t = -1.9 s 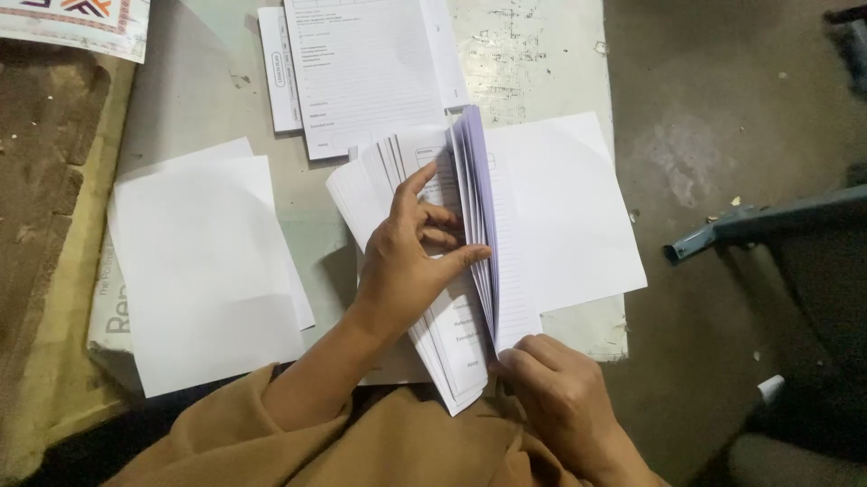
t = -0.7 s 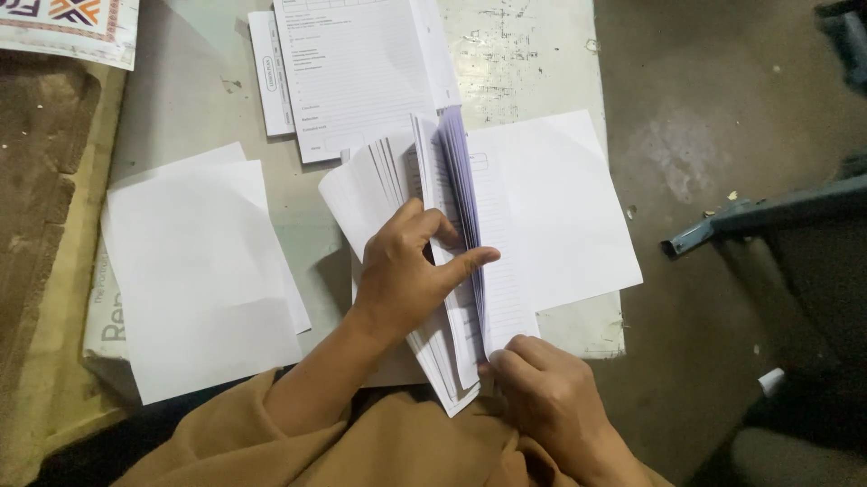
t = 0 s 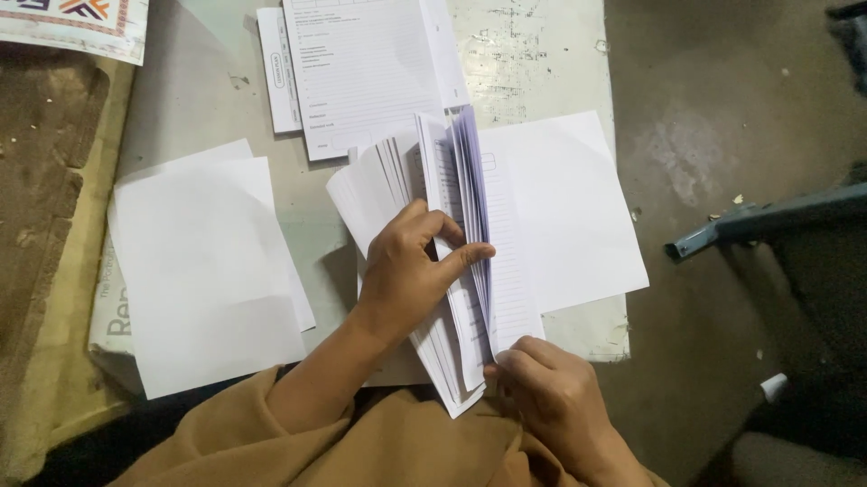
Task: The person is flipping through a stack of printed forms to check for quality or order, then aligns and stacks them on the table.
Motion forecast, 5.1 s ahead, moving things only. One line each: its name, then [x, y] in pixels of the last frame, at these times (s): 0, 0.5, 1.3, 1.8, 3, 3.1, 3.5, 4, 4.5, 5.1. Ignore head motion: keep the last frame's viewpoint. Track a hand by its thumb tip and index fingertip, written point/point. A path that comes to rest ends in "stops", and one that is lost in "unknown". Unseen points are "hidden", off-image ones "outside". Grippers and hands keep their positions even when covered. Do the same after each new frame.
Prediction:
left hand: [491, 252]/[453, 250] [486, 248]/[455, 247] [444, 236]/[460, 199] [492, 247]/[460, 241] [486, 246]/[457, 241] [486, 247]/[457, 239] [449, 239]/[436, 245] [436, 246]/[457, 220] [454, 268]/[486, 258] [441, 263]/[452, 287]
right hand: [490, 365]/[509, 379] [494, 364]/[509, 377] [506, 359]/[526, 381] [495, 367]/[512, 383] [493, 363]/[514, 380] [495, 364]/[517, 380] [532, 345]/[546, 344] [535, 352]/[545, 351] [534, 354]/[543, 333] [540, 338]/[537, 352]

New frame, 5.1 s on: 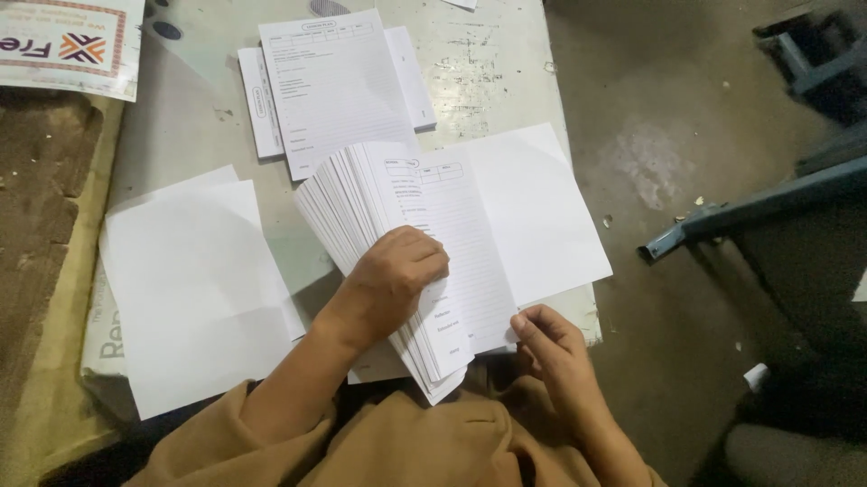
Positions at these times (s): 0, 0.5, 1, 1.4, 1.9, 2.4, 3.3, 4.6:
left hand: [418, 257]/[430, 278] [437, 262]/[451, 244] [430, 251]/[452, 221] [430, 247]/[451, 226] [429, 249]/[450, 231] [433, 222]/[424, 189] [479, 250]/[415, 181] [432, 238]/[441, 188]
right hand: [514, 321]/[513, 334] [473, 345]/[491, 356] [507, 321]/[531, 309] [508, 335]/[519, 336] [519, 322]/[522, 344] [493, 328]/[524, 339] [484, 345]/[509, 363] [489, 336]/[527, 351]

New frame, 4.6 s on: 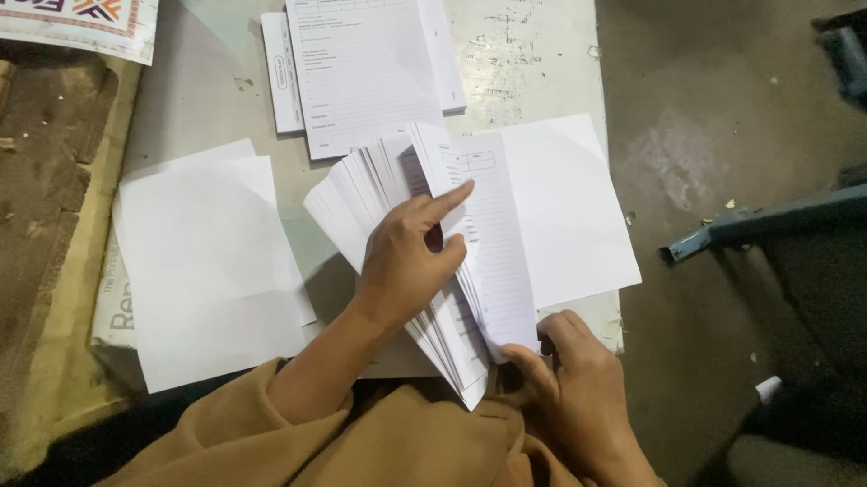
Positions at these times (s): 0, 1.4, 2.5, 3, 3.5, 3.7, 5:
left hand: [454, 235]/[468, 181] [474, 236]/[436, 239] [485, 239]/[447, 229] [481, 234]/[440, 230] [437, 230]/[436, 184] [457, 223]/[456, 214] [443, 232]/[450, 168]
right hand: [507, 343]/[546, 360] [494, 347]/[516, 363] [494, 345]/[511, 364] [492, 344]/[508, 357] [504, 340]/[533, 353] [491, 347]/[504, 358] [498, 341]/[520, 356]

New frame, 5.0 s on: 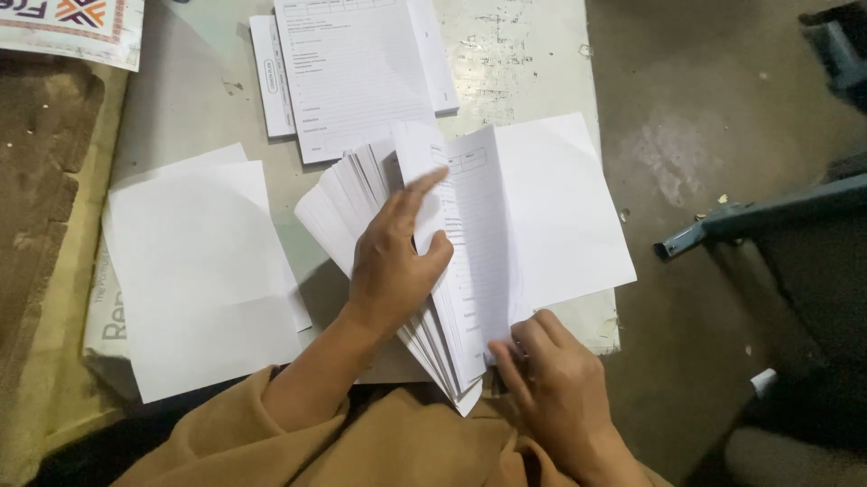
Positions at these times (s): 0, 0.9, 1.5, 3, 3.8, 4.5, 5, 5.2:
batch of printed forms: [431, 254] [430, 255] [431, 255] [429, 261] [428, 260] [476, 295] [484, 293] [486, 285]
left hand: [437, 235]/[443, 171] [475, 238]/[440, 231] [439, 232]/[423, 188] [450, 230]/[432, 242] [576, 270]/[590, 240] [381, 288]/[345, 261] [401, 309]/[369, 243] [400, 314]/[365, 251]
right hand: [495, 343]/[517, 358] [490, 349]/[505, 368] [499, 342]/[533, 355] [486, 364]/[534, 389] [482, 315]/[496, 257] [527, 299]/[541, 266] [513, 297]/[546, 261] [499, 297]/[525, 267]

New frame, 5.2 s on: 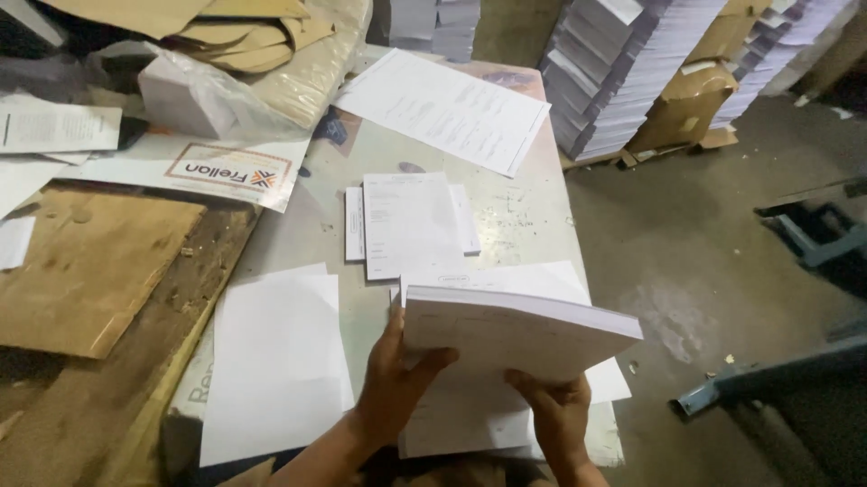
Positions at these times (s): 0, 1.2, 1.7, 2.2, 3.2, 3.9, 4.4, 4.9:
batch of printed forms: [504, 338] [463, 188] [415, 206] [413, 217] stops
thick stack of printed forms: [467, 419] [467, 419] [467, 419] [467, 419] [467, 419] [467, 419] [495, 331] [485, 327]
left hand: [453, 347]/[430, 313] [386, 164]/[385, 163] [367, 201]/[361, 204] [364, 213]/[346, 210] [498, 341]/[500, 332] [494, 337]/[498, 331] [492, 325]/[489, 315] [501, 331]/[474, 294]
right hand: [512, 373]/[531, 353] [534, 245]/[544, 229] [470, 222]/[479, 215] [468, 233]/[482, 228] [541, 434]/[551, 444] [524, 419]/[552, 435] [522, 428]/[534, 438] [525, 453]/[528, 453]

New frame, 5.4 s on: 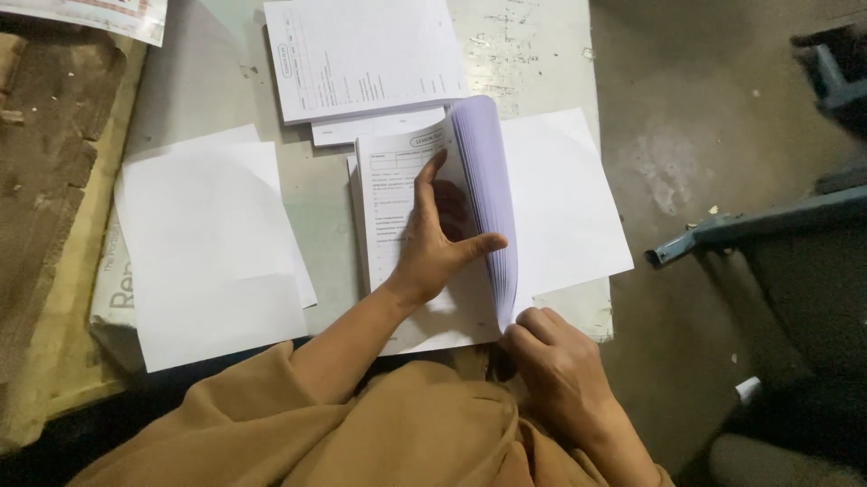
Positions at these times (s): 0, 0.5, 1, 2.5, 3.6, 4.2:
left hand: [502, 243]/[439, 151] [498, 234]/[437, 152] [497, 231]/[439, 152] [487, 218]/[449, 156] [494, 230]/[443, 149] [478, 223]/[471, 155]
right hand: [518, 346]/[526, 360] [526, 343]/[518, 354] [513, 343]/[516, 350] [508, 325]/[525, 344] [521, 335]/[517, 352] [516, 328]/[526, 352]

